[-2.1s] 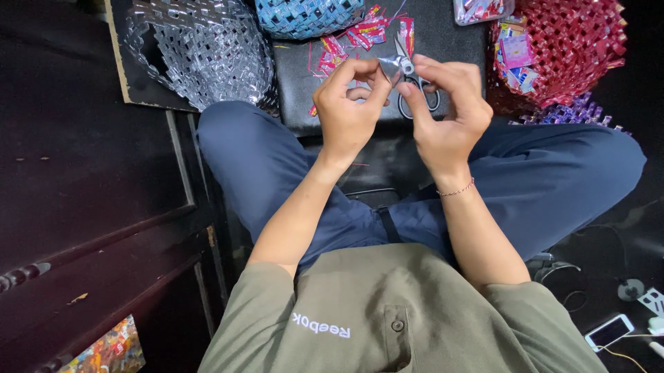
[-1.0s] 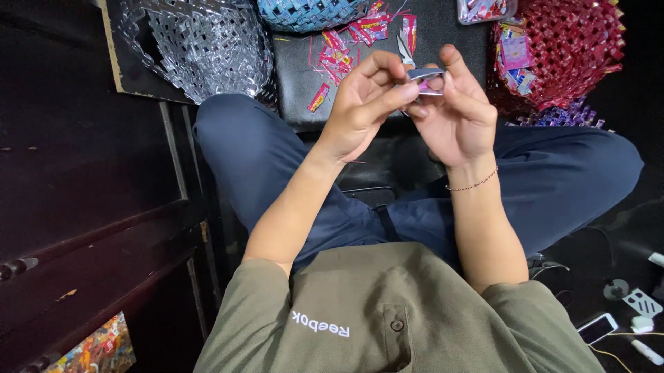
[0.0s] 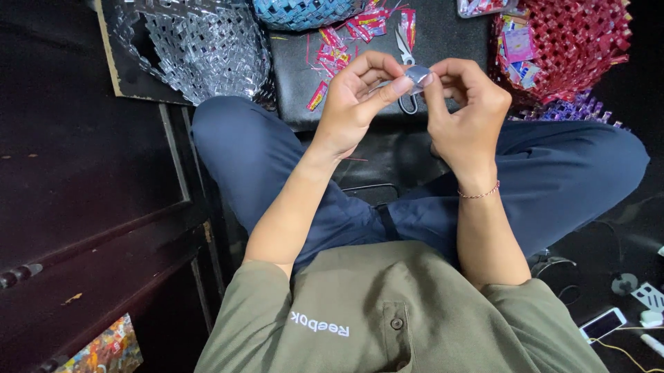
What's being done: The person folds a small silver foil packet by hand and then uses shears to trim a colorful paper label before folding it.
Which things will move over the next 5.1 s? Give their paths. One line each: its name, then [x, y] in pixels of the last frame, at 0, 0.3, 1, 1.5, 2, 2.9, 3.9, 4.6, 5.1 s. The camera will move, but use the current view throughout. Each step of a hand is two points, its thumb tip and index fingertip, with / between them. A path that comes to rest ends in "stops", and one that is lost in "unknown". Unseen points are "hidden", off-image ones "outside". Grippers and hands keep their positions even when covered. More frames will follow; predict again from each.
small silver foil packet: [417, 78] [416, 83] [417, 82] [415, 83] [414, 82] [413, 92] [413, 110] [416, 103] [415, 100]
left hand: [402, 89]/[399, 73] [403, 88]/[398, 74] [403, 90]/[396, 78] [401, 92]/[393, 78] [401, 90]/[391, 78] [401, 93]/[384, 87] [394, 101]/[388, 88] [403, 113]/[377, 91] [404, 107]/[376, 83]
right hand: [429, 77]/[432, 73] [429, 88]/[430, 79] [427, 84]/[428, 77] [430, 85]/[428, 76] [425, 84]/[425, 78] [427, 91]/[426, 83] [436, 107]/[428, 111] [438, 99]/[433, 104] [438, 93]/[423, 96]

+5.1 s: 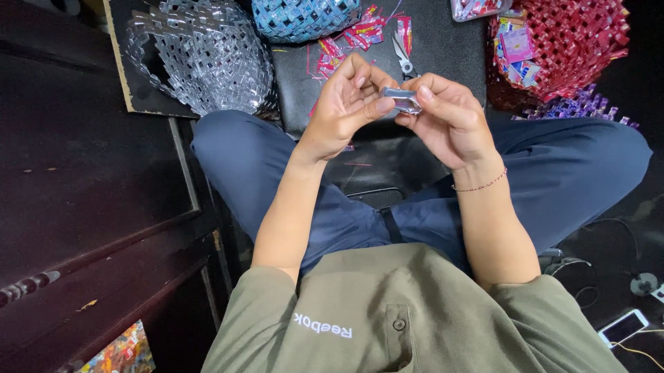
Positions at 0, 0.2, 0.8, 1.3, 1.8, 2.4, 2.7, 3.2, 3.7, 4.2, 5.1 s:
small silver foil packet: [400, 100] [402, 102] [404, 104] [406, 112] [408, 122] [400, 121] [413, 101] [394, 116] [400, 88] [396, 78] [397, 91]
left hand: [388, 107]/[361, 86] [388, 109]/[361, 85] [390, 110]/[361, 83] [389, 111]/[372, 89] [397, 127]/[405, 113] [392, 120]/[397, 120] [398, 104]/[395, 104] [390, 111]/[381, 118] [390, 100]/[386, 96] [393, 93]/[396, 67] [388, 89]/[397, 73]
right hand: [423, 92]/[409, 95] [424, 94]/[414, 101] [427, 95]/[412, 102] [426, 104]/[423, 115] [423, 106]/[422, 123] [408, 121]/[415, 122] [409, 116]/[413, 99] [408, 112]/[409, 122] [416, 98]/[411, 90] [414, 81]/[412, 68] [410, 90]/[417, 80]

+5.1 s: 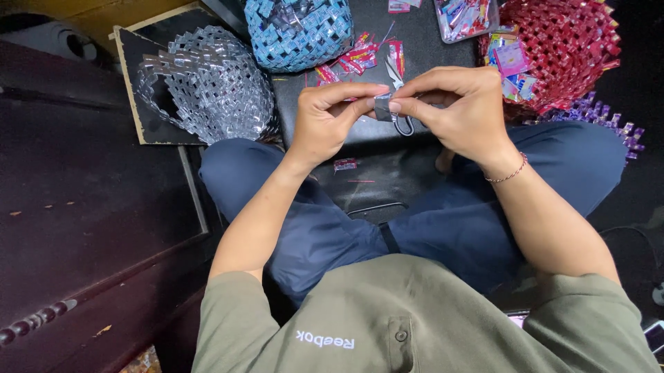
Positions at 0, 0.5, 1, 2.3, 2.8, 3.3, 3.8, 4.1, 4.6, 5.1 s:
small silver foil packet: [383, 107] [380, 103] [381, 109] [390, 107] [369, 94] [372, 88] [378, 102] [384, 116] [392, 95] [392, 77]
left hand: [375, 105]/[381, 90] [374, 99]/[379, 83] [375, 103]/[382, 88] [383, 110]/[387, 89] [364, 92]/[367, 78] [364, 88]/[367, 75] [367, 109]/[371, 87] [374, 117]/[369, 114] [376, 102]/[382, 89] [376, 95]/[379, 80]
right hand: [395, 105]/[401, 96] [394, 104]/[395, 94] [396, 106]/[395, 97] [398, 99]/[403, 92] [399, 115]/[382, 99] [383, 113]/[384, 105] [398, 102]/[399, 101] [394, 113]/[397, 113] [395, 104]/[401, 80] [402, 84]/[402, 65]

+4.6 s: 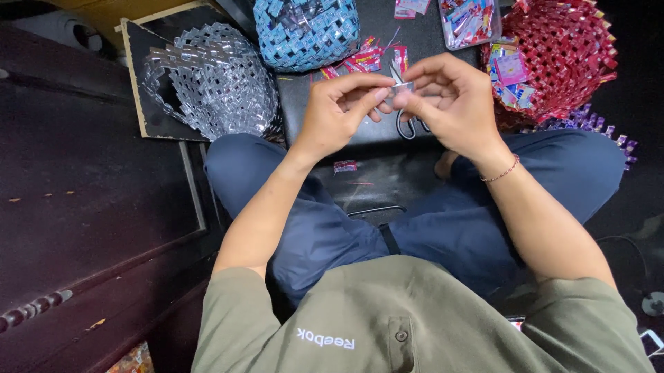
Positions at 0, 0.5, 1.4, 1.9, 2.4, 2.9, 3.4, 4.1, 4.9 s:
small silver foil packet: [399, 91] [400, 73] [404, 63] [393, 58] [394, 70] [402, 64] [401, 65] [390, 60] [329, 44]
left hand: [384, 98]/[391, 85] [384, 91]/[387, 76] [386, 83]/[390, 68] [368, 60]/[384, 42] [383, 76]/[389, 61] [392, 84]/[395, 69] [391, 85]/[391, 81] [378, 73]/[380, 60] [343, 49]/[341, 40]
right hand: [402, 101]/[409, 76] [410, 81]/[411, 62] [400, 74]/[403, 71] [417, 52]/[403, 59] [405, 69]/[403, 44] [402, 71]/[409, 59] [397, 76]/[401, 71] [411, 60]/[407, 67] [455, 58]/[456, 35]

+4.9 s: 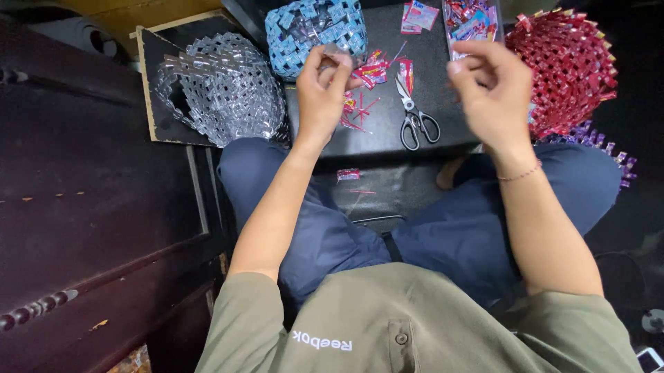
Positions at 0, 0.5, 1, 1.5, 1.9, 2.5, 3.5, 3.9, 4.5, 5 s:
small silver foil packet: [334, 56] [311, 52] [300, 27] [306, 11] hidden hidden hidden hidden hidden hidden
colorful pink wrapper label: [423, 16] [423, 16] [423, 16] [423, 16] [423, 16] hidden [400, 40] [412, 28] [388, 7] [391, 10]
left hand: [348, 61]/[345, 52] [315, 69]/[304, 54] [309, 39]/[304, 40] [317, 30]/[306, 24] [381, 63]/[379, 55] [381, 81]/[376, 67] outside [403, 10]/outside [389, 13]/outside [384, 2]/outside
right hand: [455, 72]/[457, 50] [476, 71]/[477, 47] [466, 65]/[466, 53] [459, 75]/[460, 64] [435, 40]/[433, 31] [427, 6]/outside [409, 18]/[417, 17] [467, 26]/[469, 19] [428, 129]/[429, 104] [416, 137]/[427, 105]

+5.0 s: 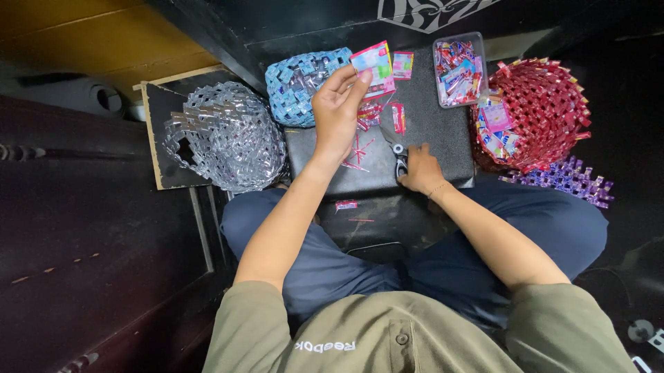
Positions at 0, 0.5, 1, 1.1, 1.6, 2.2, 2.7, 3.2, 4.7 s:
colorful pink wrapper label: [373, 70] [365, 76] [373, 76] [380, 79] [378, 78] [391, 84] [365, 59] [351, 60] [365, 70]
black and white handled shears: [399, 155] [423, 106] [442, 95] [444, 94] [430, 99] [436, 95] [428, 101] [404, 119] [396, 131]
left hand: [367, 82]/[365, 67] [370, 80]/[366, 67] [389, 99]/[373, 78] [382, 92]/[379, 72] [381, 93]/[369, 57] [377, 96]/[384, 83] [371, 85]/[365, 71] [354, 89]/[347, 44] [362, 105]/[360, 44]
right hand: [404, 178]/[411, 149] [408, 130]/[413, 123] [426, 121]/[427, 108] [429, 119]/[429, 106] [414, 126]/[415, 110] [419, 121]/[420, 106] [411, 128]/[413, 112] [397, 149]/[390, 128] [383, 156]/[382, 136]

